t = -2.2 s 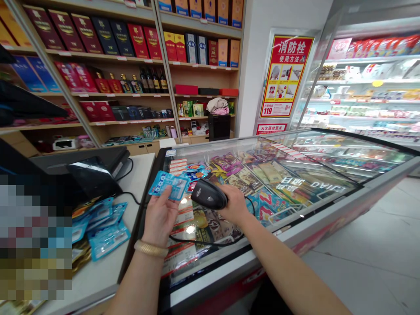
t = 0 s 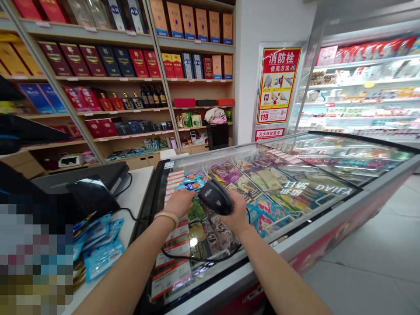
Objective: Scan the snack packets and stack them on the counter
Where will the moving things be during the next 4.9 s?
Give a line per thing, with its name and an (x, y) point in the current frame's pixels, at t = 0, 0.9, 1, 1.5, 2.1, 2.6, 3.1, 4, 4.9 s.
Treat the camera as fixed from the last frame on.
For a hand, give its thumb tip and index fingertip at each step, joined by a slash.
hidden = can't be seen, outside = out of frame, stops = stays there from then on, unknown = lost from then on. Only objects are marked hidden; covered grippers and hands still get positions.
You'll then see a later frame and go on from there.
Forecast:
black handheld barcode scanner: (215, 198) (205, 209) (205, 209) (203, 212) (207, 209) (208, 208) (213, 201) (213, 199) (210, 203)
light blue snack packet: (186, 187) (170, 210) (170, 211) (173, 213) (166, 207) (72, 233) hidden hidden hidden
blue snack packet with red label: hidden hidden hidden hidden hidden hidden hidden (197, 183) (162, 194)
left hand: (190, 202)/(195, 200) (166, 198)/(157, 200) (167, 198)/(159, 200) (172, 200)/(164, 200) (158, 197)/(156, 197) (69, 220)/(80, 214) (118, 198)/(114, 181) (196, 188)/(195, 179) (163, 195)/(164, 196)
right hand: (219, 205)/(218, 200) (211, 216)/(208, 207) (210, 218)/(208, 208) (210, 220)/(208, 212) (211, 217)/(208, 208) (214, 215)/(209, 207) (217, 208)/(215, 203) (216, 206)/(216, 198) (213, 209)/(212, 202)

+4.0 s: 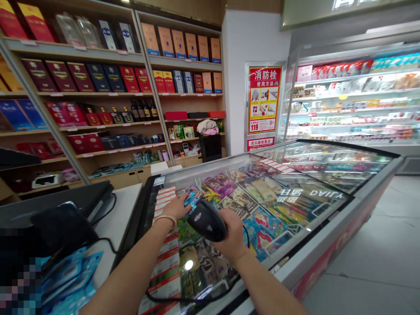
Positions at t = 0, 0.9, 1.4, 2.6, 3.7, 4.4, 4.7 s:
black handheld barcode scanner: (207, 221) (204, 225) (202, 227) (195, 230) (204, 229) (205, 226) (205, 224)
blue snack packet with red label: (190, 200) (149, 219) (156, 224) (155, 228) hidden hidden hidden
blue snack packet with navy label: hidden (181, 256) (181, 256) (181, 256) (181, 256) (185, 250) (165, 230)
left hand: (190, 206)/(188, 196) (151, 221)/(152, 221) (159, 227)/(155, 217) (160, 229)/(153, 226) (60, 265)/(49, 237) (185, 259)/(180, 244) (164, 229)/(163, 224)
right hand: (211, 229)/(210, 220) (208, 233)/(206, 224) (205, 235)/(206, 227) (203, 239)/(199, 230) (209, 235)/(206, 226) stops

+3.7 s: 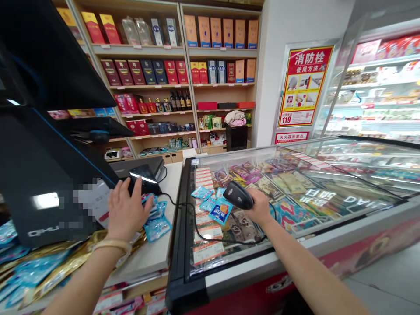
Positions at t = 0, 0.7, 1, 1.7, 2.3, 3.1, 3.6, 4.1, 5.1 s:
blue snack packet with navy label: (221, 211) (223, 208) (211, 190) (202, 192) (202, 191) (145, 199) hidden hidden hidden
light blue snack packet: (201, 193) (201, 193) (201, 193) (201, 193) (201, 193) (201, 193) (201, 193) (204, 193) (199, 177)
left hand: (153, 196)/(146, 179) (222, 215)/(217, 206) (208, 190)/(207, 188) (199, 192)/(192, 186) (199, 192)/(191, 186) (138, 192)/(143, 187) (151, 193)/(147, 180) (200, 196)/(208, 189) (200, 180)/(200, 182)

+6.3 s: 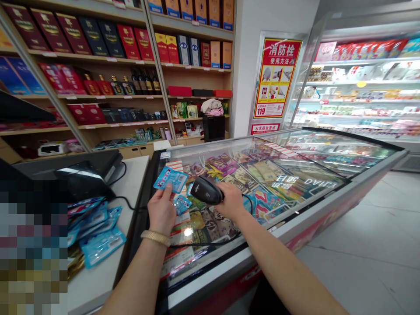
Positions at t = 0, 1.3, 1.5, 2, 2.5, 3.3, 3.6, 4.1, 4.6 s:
light blue snack packet: (182, 205) (182, 205) (182, 205) (181, 203) (177, 208) (167, 186) (164, 186) (163, 186) (151, 185)
left hand: (176, 182)/(172, 183) (58, 208)/(70, 211) (82, 197)/(93, 186) (181, 211)/(179, 200) (177, 220)/(175, 203) (164, 184)/(157, 186) (162, 186)/(155, 187) (161, 185)/(154, 188) (148, 188)/(143, 186)

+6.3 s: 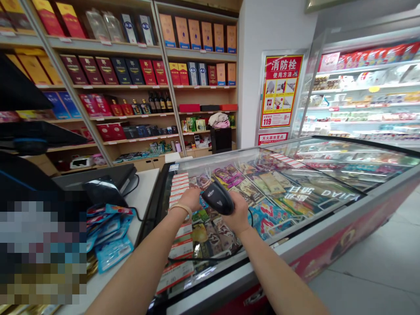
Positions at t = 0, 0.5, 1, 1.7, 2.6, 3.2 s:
black handheld barcode scanner: (217, 199) (218, 200) (209, 207) (209, 206) (210, 209) (210, 210)
light blue snack packet: (202, 200) (172, 200) (170, 202) (172, 201) (157, 199) (112, 212)
left hand: (203, 207)/(203, 198) (167, 196)/(163, 196) (166, 197)/(159, 199) (170, 197)/(163, 197) (160, 197)/(159, 191) (102, 215)/(108, 212)
right hand: (219, 205)/(220, 198) (218, 207)/(218, 202) (212, 216)/(210, 207) (212, 217)/(210, 206) (214, 217)/(209, 207) (215, 219)/(208, 208)

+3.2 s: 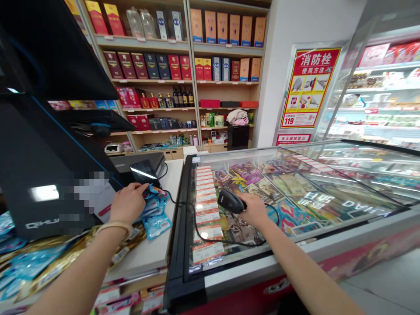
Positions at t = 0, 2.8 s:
black handheld barcode scanner: (232, 201) (222, 210)
left hand: (146, 192)/(150, 190) (120, 276)/(99, 258)
right hand: (239, 209)/(233, 198) (131, 223)/(132, 196)

